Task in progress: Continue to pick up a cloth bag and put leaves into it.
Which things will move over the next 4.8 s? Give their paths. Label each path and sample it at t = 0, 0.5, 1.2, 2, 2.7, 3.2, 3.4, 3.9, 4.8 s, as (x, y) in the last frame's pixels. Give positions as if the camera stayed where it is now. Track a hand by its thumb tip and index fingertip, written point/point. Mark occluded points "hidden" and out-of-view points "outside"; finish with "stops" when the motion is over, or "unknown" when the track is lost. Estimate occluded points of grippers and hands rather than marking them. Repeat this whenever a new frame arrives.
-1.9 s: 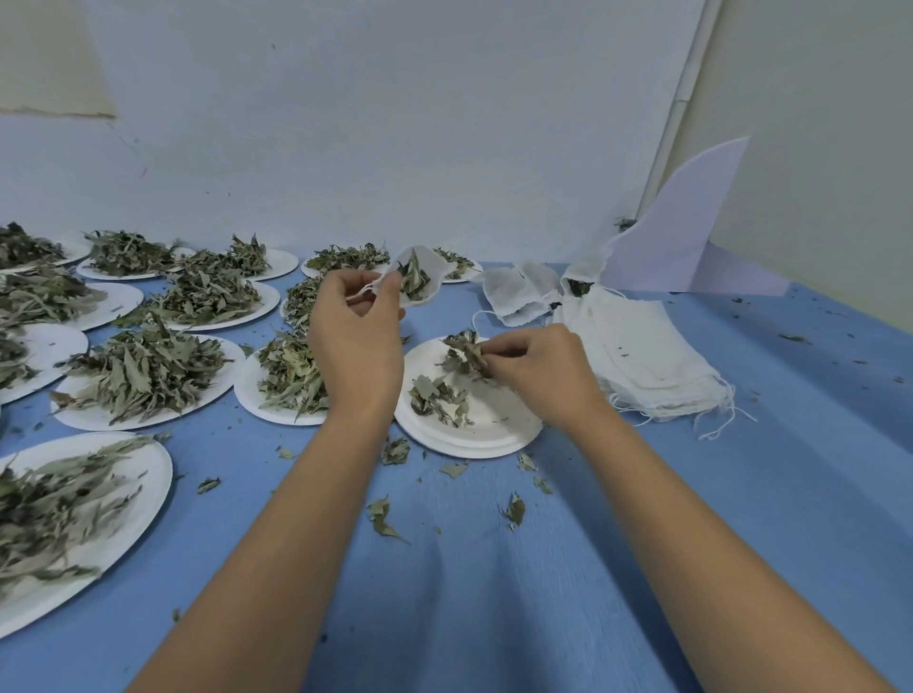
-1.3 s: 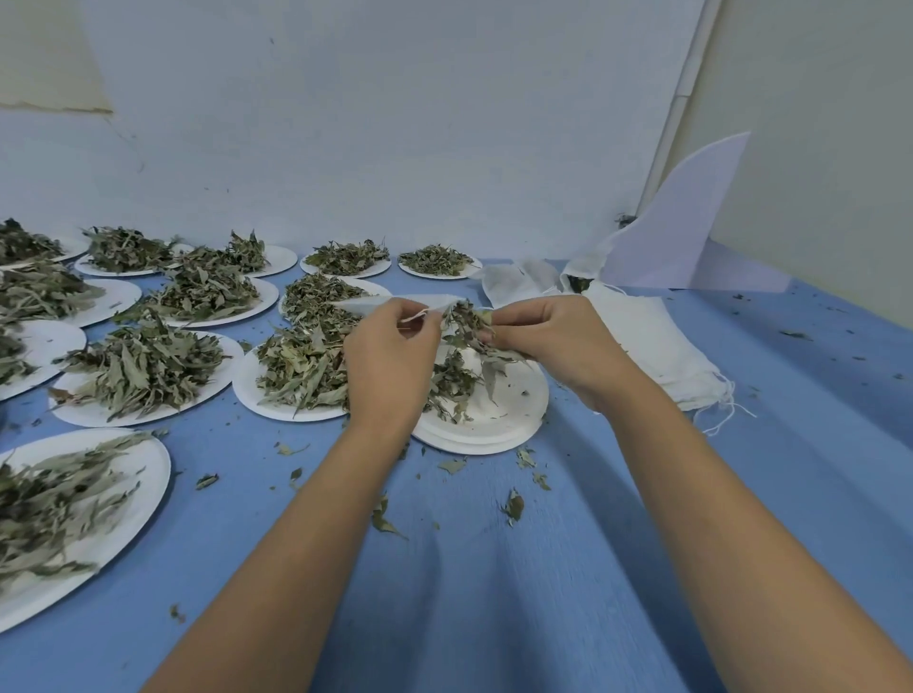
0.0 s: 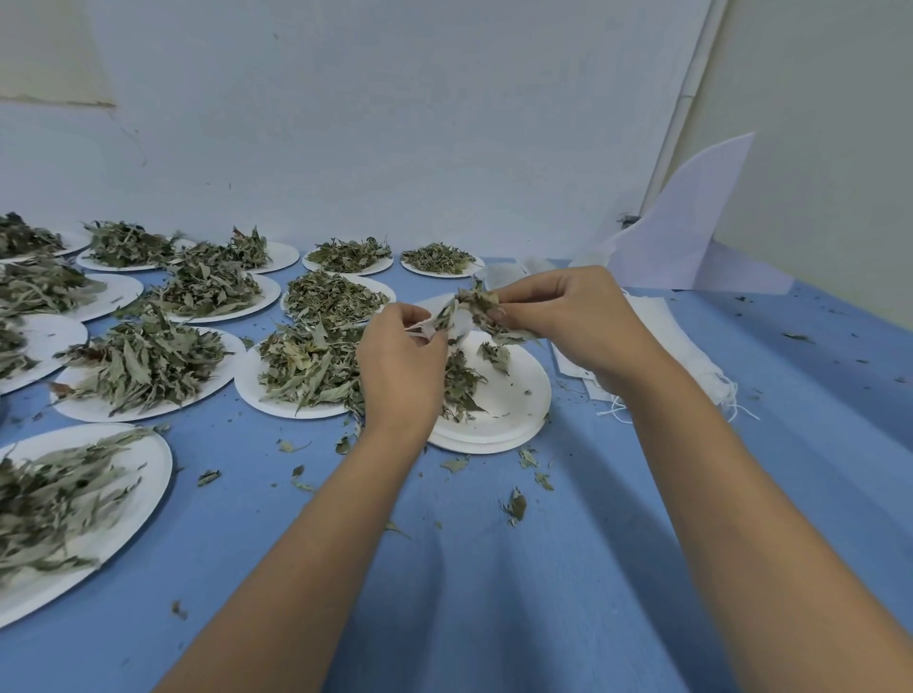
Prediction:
white cloth drawstring bag: (448, 316) (457, 321) (415, 325) (374, 330) (457, 318) (449, 314) (444, 307) (444, 309) (435, 307)
bunch of dried leaves: (478, 309) (478, 340) (492, 326) (472, 311) (477, 319) (459, 329) (448, 306) (442, 302) (438, 310)
left hand: (439, 321)/(425, 309) (450, 308)/(453, 320) (508, 349)/(486, 328) (470, 327)/(454, 335) (476, 325)/(460, 329) (461, 305)/(433, 321) (462, 307)/(431, 315) (454, 313)/(425, 310) (435, 312)/(419, 312)
right hand: (487, 316)/(484, 300) (494, 340)/(482, 333) (495, 327)/(478, 324) (478, 289)/(484, 319) (475, 307)/(481, 300) (472, 314)/(453, 296) (464, 324)/(454, 294) (461, 318)/(450, 298) (443, 306)/(449, 309)

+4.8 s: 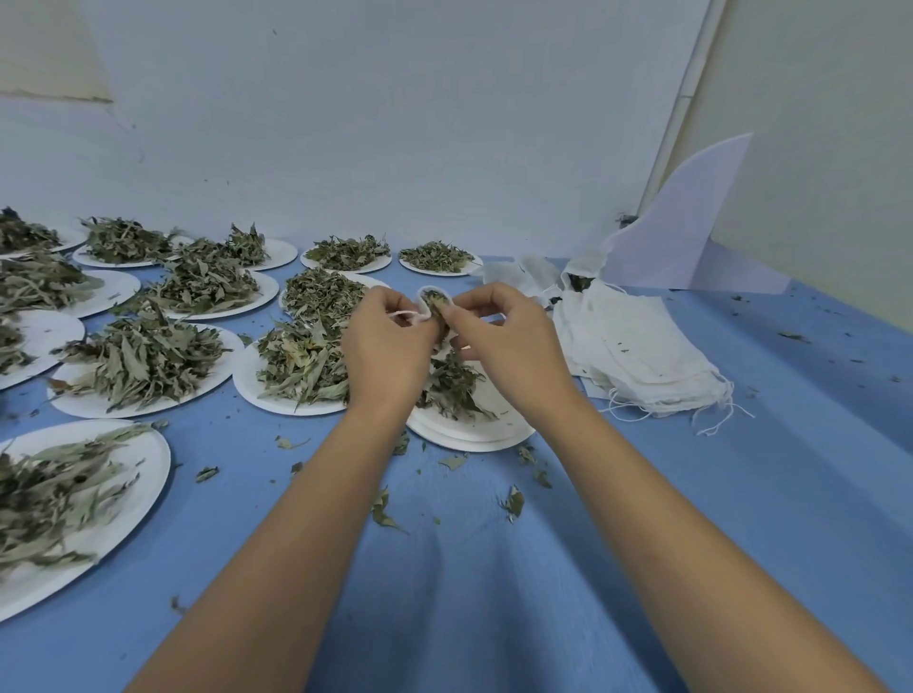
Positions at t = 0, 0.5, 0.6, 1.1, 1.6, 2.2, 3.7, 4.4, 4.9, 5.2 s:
white cloth drawstring bag: (434, 304) (478, 316) (481, 315) (468, 302) (470, 316) (474, 326) (424, 288) stops
left hand: (434, 310)/(418, 310) (468, 331)/(462, 321) (470, 331)/(463, 320) (452, 319)/(453, 288) (453, 303)/(487, 289) (474, 290)/(497, 289) (393, 264)/(421, 259) (390, 268)/(418, 271) (392, 270)/(420, 271) (395, 274)/(422, 274)
right hand: (442, 304)/(447, 306) (492, 319)/(500, 309) (492, 318)/(498, 308) (460, 327)/(466, 279) (478, 311)/(475, 295) (474, 304)/(476, 300) (455, 353)/(466, 380) (453, 374)/(449, 337) (459, 374)/(454, 377) (464, 372)/(451, 364)

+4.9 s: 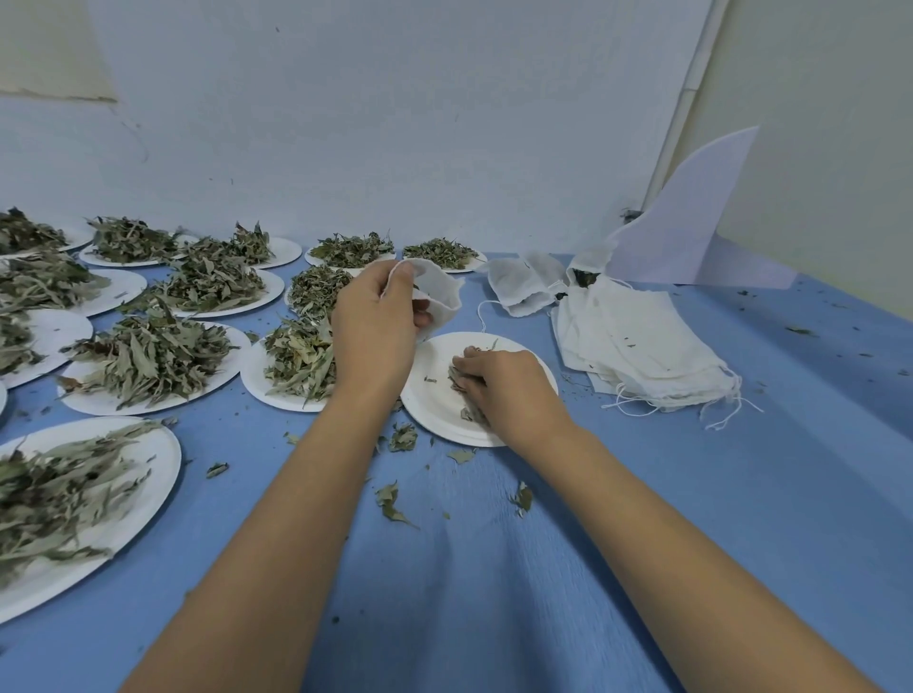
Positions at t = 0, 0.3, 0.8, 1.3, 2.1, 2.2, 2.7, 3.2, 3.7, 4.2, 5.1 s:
white cloth drawstring bag: (432, 289) (435, 290) (448, 318) (370, 332) (398, 316) (392, 319) (408, 334) (453, 310) (467, 307) (441, 291) (444, 301)
bunch of dried leaves: (462, 379) (465, 377) (509, 314) (497, 346) (491, 336) (485, 333) hidden hidden hidden hidden hidden
left hand: (400, 266)/(428, 266) (402, 270)/(429, 269) (424, 287)/(418, 286) (473, 295)/(482, 294) (511, 340)/(498, 307) (502, 337)/(490, 310) (516, 344)/(511, 319) (467, 312)/(465, 298) (462, 307)/(452, 300) (415, 327)/(411, 316) (420, 284)/(407, 299)
right hand: (466, 370)/(460, 373) (471, 367)/(457, 360) (492, 296)/(494, 278) (482, 328)/(474, 314) (509, 296)/(474, 309) (503, 291)/(466, 306) (509, 297)/(475, 317) (480, 293)/(454, 317) (479, 307)/(477, 286) (451, 322)/(453, 333) (496, 413)/(488, 393)

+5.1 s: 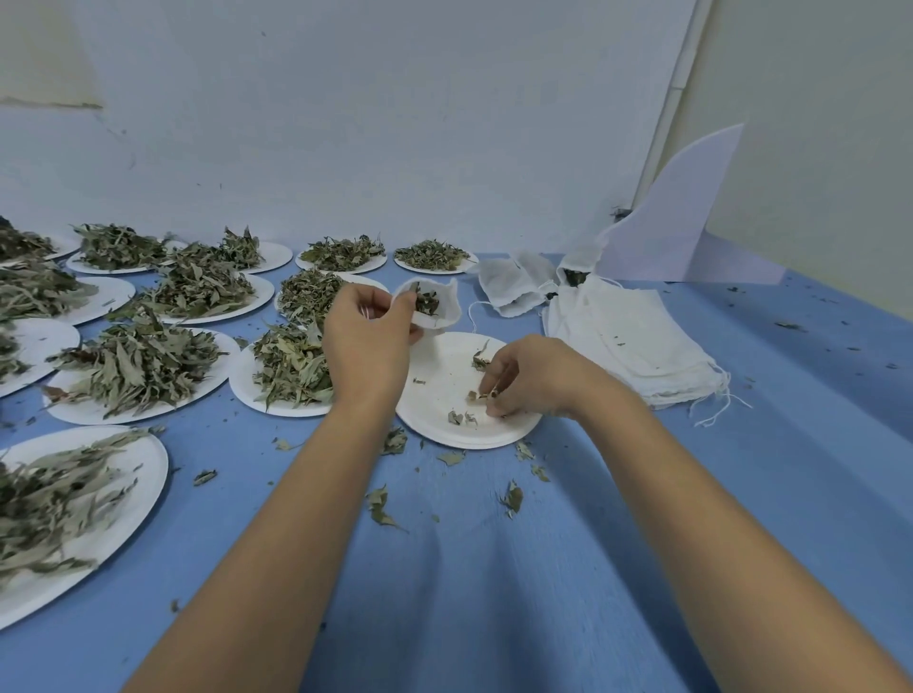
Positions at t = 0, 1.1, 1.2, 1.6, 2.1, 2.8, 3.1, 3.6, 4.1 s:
pinch of dried leaf scraps: (482, 396) (459, 367) (457, 372) (461, 384) (461, 391) (436, 404) (445, 374) (444, 348) (442, 316)
right hand: (486, 415)/(478, 395) (466, 358)/(454, 356) (461, 359)/(448, 356) (461, 377)/(436, 372) (443, 415)/(451, 379) (450, 397)/(440, 399) (464, 368)/(452, 366) (446, 383)/(429, 383) (456, 327)/(451, 318)

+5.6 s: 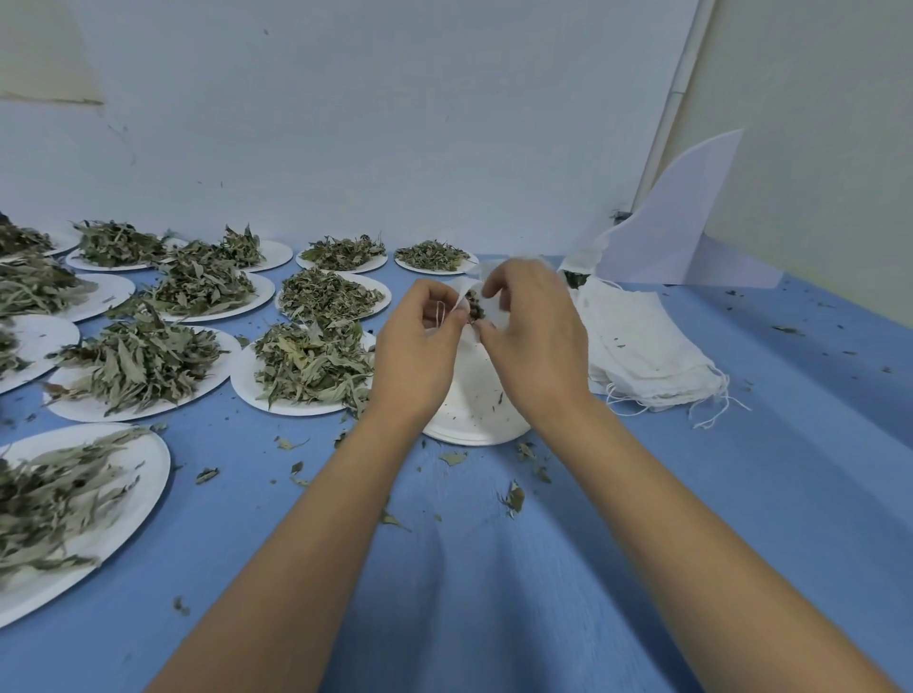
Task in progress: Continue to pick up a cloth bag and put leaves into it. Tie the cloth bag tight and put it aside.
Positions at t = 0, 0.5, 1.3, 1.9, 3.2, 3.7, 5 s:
white cloth drawstring bag: (468, 302) (500, 326) (454, 304) (522, 231) (535, 264) stops
white cloth drawstring bag: hidden hidden hidden hidden (656, 343) (654, 342) (458, 296)
left hand: (464, 302)/(465, 302) (489, 333)/(497, 326) (436, 315)/(430, 311) (497, 250)/(512, 240) (479, 322)/(515, 317) (484, 329)/(522, 323) (413, 288)/(413, 274)
right hand: (483, 314)/(485, 289) (503, 320)/(507, 305) (459, 326)/(469, 316) (555, 246)/(546, 232) (580, 348)/(593, 340) (613, 348)/(607, 369) (543, 288)/(522, 331)

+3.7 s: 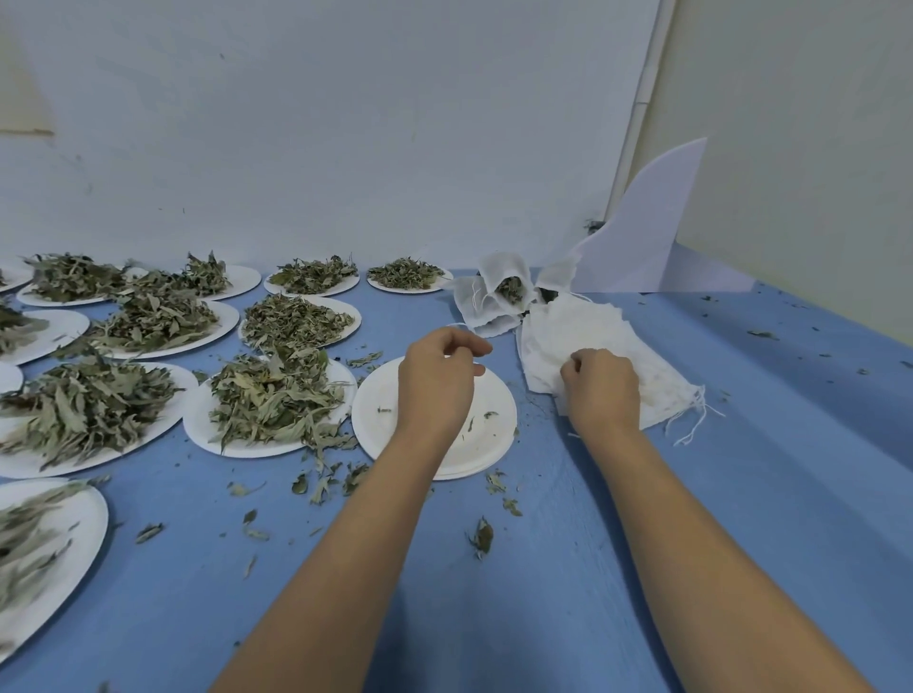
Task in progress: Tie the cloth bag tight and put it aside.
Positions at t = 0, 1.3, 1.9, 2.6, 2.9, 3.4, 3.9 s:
white cloth drawstring bag: (628, 357) (421, 322) (447, 287) (359, 288) (328, 264) (332, 260) (311, 252)
paper plate of dried leaves: (408, 276) (408, 276) (408, 276) (408, 276) (408, 276) (390, 275) (400, 297)
left hand: (449, 354)/(487, 347) (374, 316)/(372, 302) (478, 308)/(474, 312) (320, 284)/(315, 284) (297, 256)/(293, 255) (302, 258)/(304, 257) (280, 257)/(278, 254)
right hand: (587, 365)/(581, 387) (508, 309)/(488, 356) (464, 328)/(493, 347) (440, 298)/(426, 295) (417, 306)/(421, 307) (407, 300)/(413, 316) (438, 316)/(435, 311)

